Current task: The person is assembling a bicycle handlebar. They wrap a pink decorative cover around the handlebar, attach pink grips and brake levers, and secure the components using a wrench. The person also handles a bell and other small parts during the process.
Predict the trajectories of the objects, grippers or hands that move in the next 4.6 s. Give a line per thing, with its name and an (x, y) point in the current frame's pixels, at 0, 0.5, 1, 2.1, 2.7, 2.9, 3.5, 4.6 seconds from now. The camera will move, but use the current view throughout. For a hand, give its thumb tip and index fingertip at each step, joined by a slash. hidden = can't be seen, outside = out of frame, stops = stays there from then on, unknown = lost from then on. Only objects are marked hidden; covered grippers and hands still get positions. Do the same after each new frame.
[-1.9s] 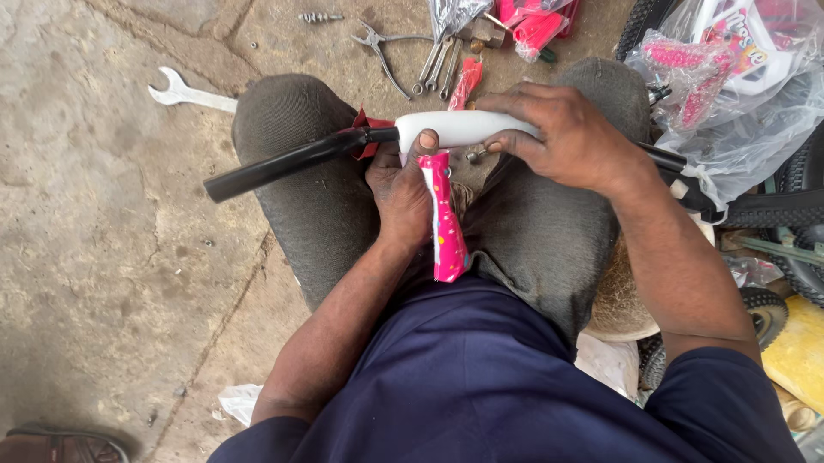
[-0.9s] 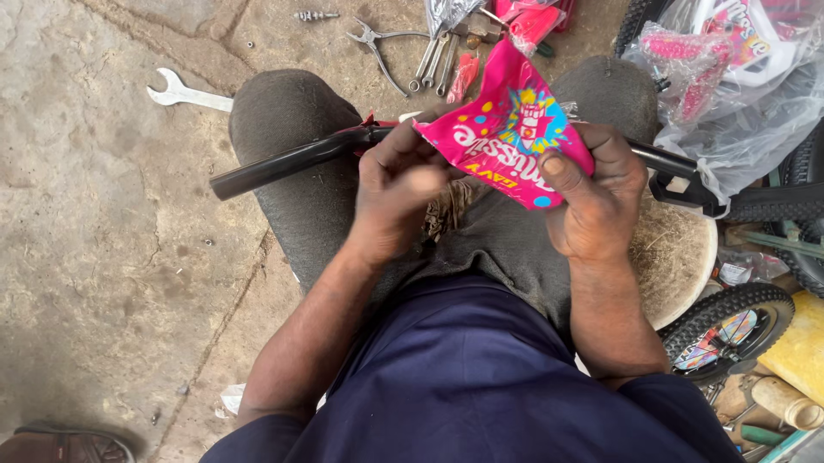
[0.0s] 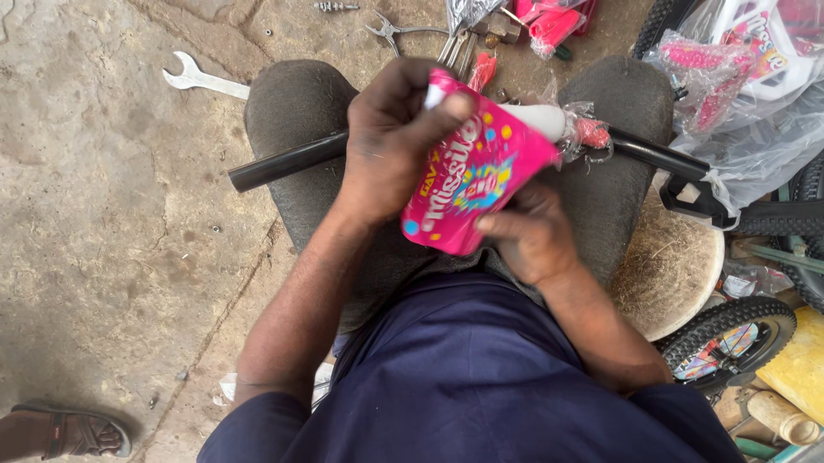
black bicycle handlebar: (476, 129) (476, 129) (478, 134) (477, 128) (459, 148) (469, 138) (469, 135) (473, 148)
pink printed handlebar cover: (470, 167) (511, 133) (491, 139) (472, 130) (466, 143) (478, 133) (475, 132) (477, 141)
left hand: (468, 97)/(458, 77) (519, 149)/(518, 106) (475, 156)/(486, 90) (424, 150)/(420, 141) (415, 143)/(453, 123) (405, 129)/(472, 97) (405, 108)/(462, 100) (378, 161)/(453, 112)
right hand: (483, 221)/(476, 182) (474, 192)/(475, 171) (499, 173)/(518, 122) (486, 161)/(500, 115) (490, 177)/(504, 140) (506, 159)/(530, 105) (493, 161)/(510, 134) (486, 161)/(506, 129)

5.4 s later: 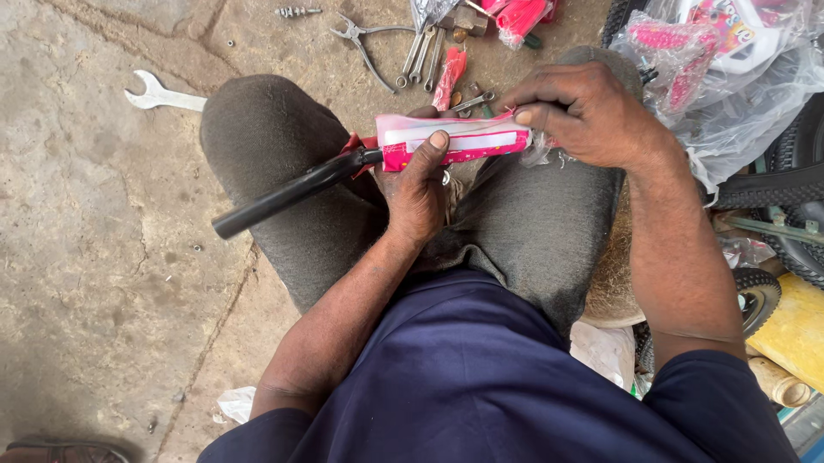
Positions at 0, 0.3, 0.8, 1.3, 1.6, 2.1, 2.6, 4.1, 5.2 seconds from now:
black bicycle handlebar: (451, 147) (451, 145) (457, 147) (451, 138) (450, 139) (450, 133) (457, 134) (379, 57) (388, 78)
pink printed handlebar cover: (453, 139) (456, 137) (463, 139) (457, 133) (455, 137) (457, 131) (463, 131) (396, 109) (396, 109)
left hand: (440, 139)/(429, 112) (442, 140)/(434, 113) (459, 146)/(451, 116) (447, 138)/(449, 128) (445, 137)/(456, 130) (450, 126)/(452, 121) (430, 134)/(432, 127) (389, 51)/(362, 13) (411, 43)/(397, 19)
right hand: (519, 118)/(512, 106) (522, 110)/(529, 87) (491, 122)/(490, 105) (500, 127)/(501, 116) (497, 146)/(496, 134) (511, 142)/(481, 132) (546, 150)/(502, 135) (437, 121)/(434, 97) (582, 27)/(572, 28)

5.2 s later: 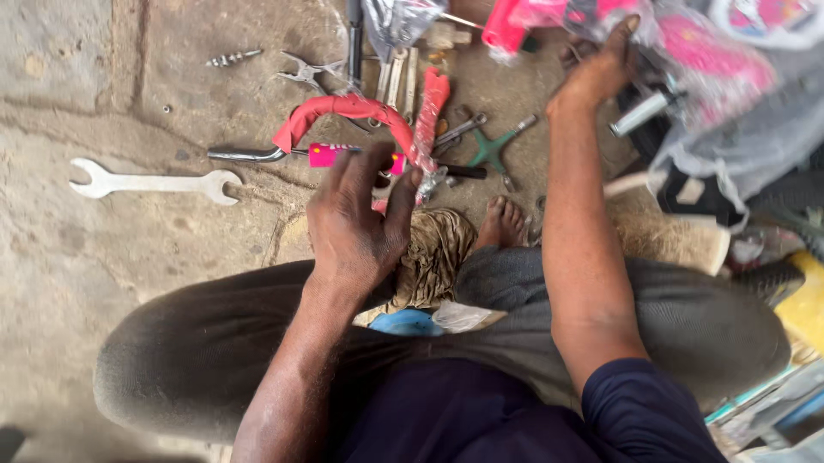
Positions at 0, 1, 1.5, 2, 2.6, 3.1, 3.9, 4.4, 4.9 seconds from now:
clear plastic brake lever bag: hidden hidden outside (460, 74) (466, 256) (469, 302) (453, 192) (512, 217) (490, 215)
pink and black brake lever: hidden hidden hidden (471, 78) (467, 221) (482, 268) hidden hidden (476, 186)
left hand: (413, 170)/(390, 143) (347, 415)/(310, 414) (362, 143)/(339, 134) (423, 188)/(358, 96) (392, 150)/(384, 148) (458, 219)/(429, 194) (456, 223)/(431, 227) (483, 283)/(497, 261) (445, 206)/(417, 212)
right hand: (628, 23)/(613, 20) (471, 107)/(470, 109) outside (544, 5)/outside (635, 154)/(524, 94) (464, 248)/(476, 187) (432, 138)/(456, 120) (480, 127)/(481, 116) (550, 176)/(510, 122)

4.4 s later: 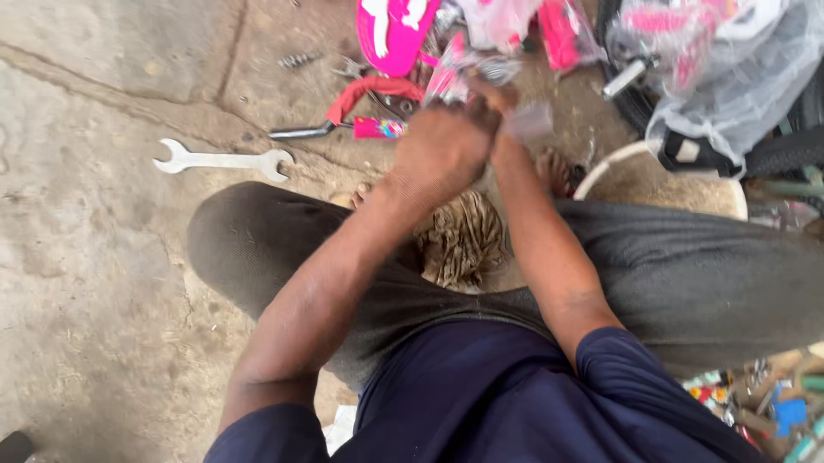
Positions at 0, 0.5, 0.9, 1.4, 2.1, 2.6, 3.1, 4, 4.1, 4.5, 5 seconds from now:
clear plastic brake lever bag: (496, 109) (457, 26) (456, 65) (408, 174) (428, 237) stops
pink and black brake lever: hidden (448, 19) (450, 58) (447, 119) stops
pink rubber grip: hidden hidden hidden hidden hidden (466, 52) (454, 57) (429, 56) (455, 36) (502, 53) (478, 110)
pink rubber grip: hidden hidden hidden hidden hidden hidden hidden (478, 56) (510, 48) (515, 48) (483, 82)
clear plastic grip wrapper: hidden hidden hidden hidden (454, 27) (449, 51) (429, 39) (459, 36) (489, 21) (491, 46) (506, 78)
left hand: (473, 137)/(482, 115) (430, 46)/(411, 58) (401, 48)/(395, 49) (463, 211)/(466, 194) (441, 64)/(426, 28) (436, 70)/(429, 56) (435, 44)/(432, 24) (378, 29)/(373, 0) (413, 41)/(421, 27) (462, 72)/(465, 39) (486, 50)/(481, 51)
right hand: (468, 82)/(468, 77) (507, 28)/(473, 3) (465, 73)/(457, 62) (505, 64)/(517, 57) (456, 35)/(457, 27) (429, 77)/(440, 41) (415, 89)/(427, 51) (429, 68)/(442, 44) (454, 45)/(470, 22) (518, 27)/(488, 6) (484, 56)/(467, 57)

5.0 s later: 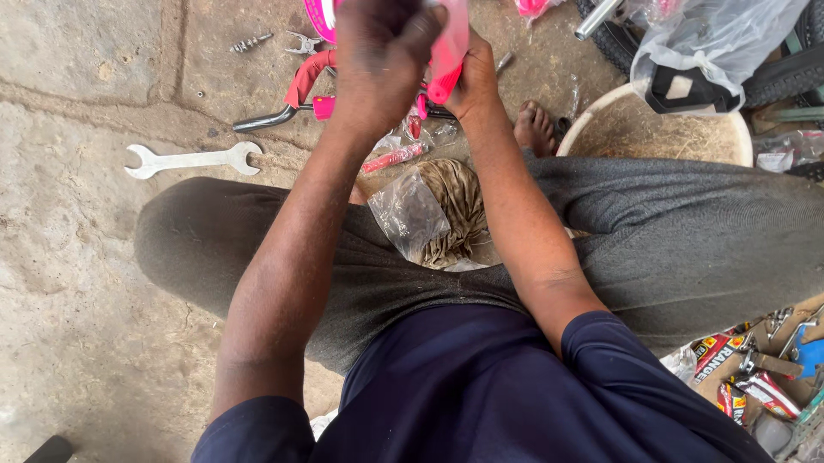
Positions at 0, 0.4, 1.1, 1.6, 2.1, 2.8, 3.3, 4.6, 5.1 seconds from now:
black bicycle handlebar: (322, 96) (322, 96) (322, 96) (322, 96) (322, 96) (322, 96) (322, 96) (319, 32) outside
pink printed handlebar cover: (327, 108) (327, 108) (327, 108) (327, 108) (327, 108) (327, 108) (327, 108) (252, 30) outside
pink and black brake lever: (420, 89) (420, 89) (397, 40) outside (282, 25) (365, 60) (406, 47) outside outside
pink and black brake lever: hidden hidden (423, 62) outside outside hidden hidden (250, 7) (250, 7)
pink rubber grip: (444, 77) (487, 59) (487, 65) stops
pink rubber grip: (448, 45) (504, 44) (502, 22) stops
left hand: (438, 7)/(433, 8) outside outside outside outside (347, 6)/(369, 26) (360, 4)/(379, 22) (382, 33)/(372, 39) (381, 9)/(375, 10)
right hand: (457, 15)/(439, 18) (503, 55)/(524, 44) (418, 45)/(414, 24) outside outside (416, 61)/(417, 18) (405, 64)/(402, 44) (409, 2)/(412, 2) outside

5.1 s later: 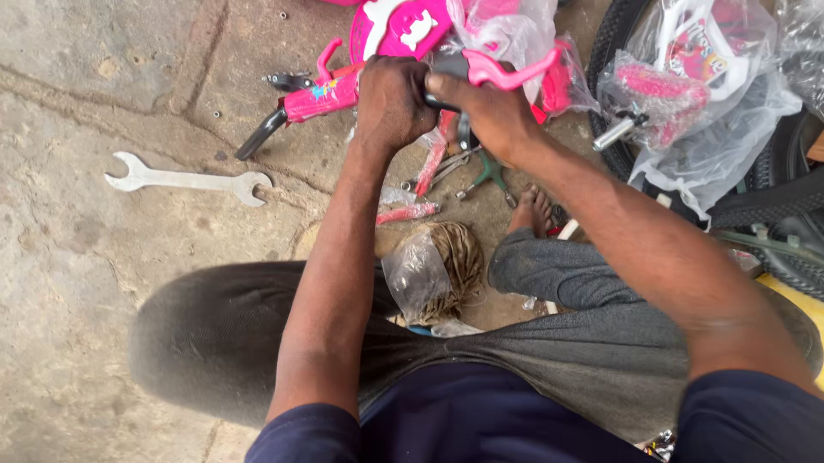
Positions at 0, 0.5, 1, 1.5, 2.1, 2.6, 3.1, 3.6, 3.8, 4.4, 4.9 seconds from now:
black bicycle handlebar: (373, 90) (376, 75) (374, 65) (357, 88) (362, 120) (355, 103) (354, 100) (337, 103) (326, 90) (324, 71) (339, 98)
pink printed handlebar cover: (324, 96) (324, 78) (321, 68) (308, 91) (309, 127) (306, 109) (307, 108) (286, 112) (277, 99) (276, 86) (289, 120)
pink and black brake lever: (479, 72) (502, 48) (489, 94) (464, 49) (461, 77) (472, 82) (469, 76) (467, 72) (486, 33) (464, 33) (452, 49)
large silver open-ended wrench: (188, 180) (188, 180) (188, 180) (188, 180) (188, 180) (188, 180) (188, 180) (188, 180) (187, 186) (313, 194) (542, 106)
left hand: (432, 93)/(426, 92) (440, 94)/(425, 95) (438, 104)/(429, 97) (417, 84)/(410, 84) (411, 86)/(399, 89) (415, 81)/(405, 85) (409, 73)/(404, 71) (412, 84)/(398, 82) (404, 84)/(393, 72) (403, 59)/(389, 57) (394, 66)/(386, 61)
right hand: (432, 82)/(433, 82) (464, 59)/(455, 87) (457, 102)/(453, 89) (423, 65)/(420, 83) (491, 156)/(458, 94) (468, 151)/(455, 30) (452, 95)/(444, 72) (319, 217)/(308, 198) (261, 217)/(234, 198) (363, 207)/(355, 199) (517, 112)/(516, 114)

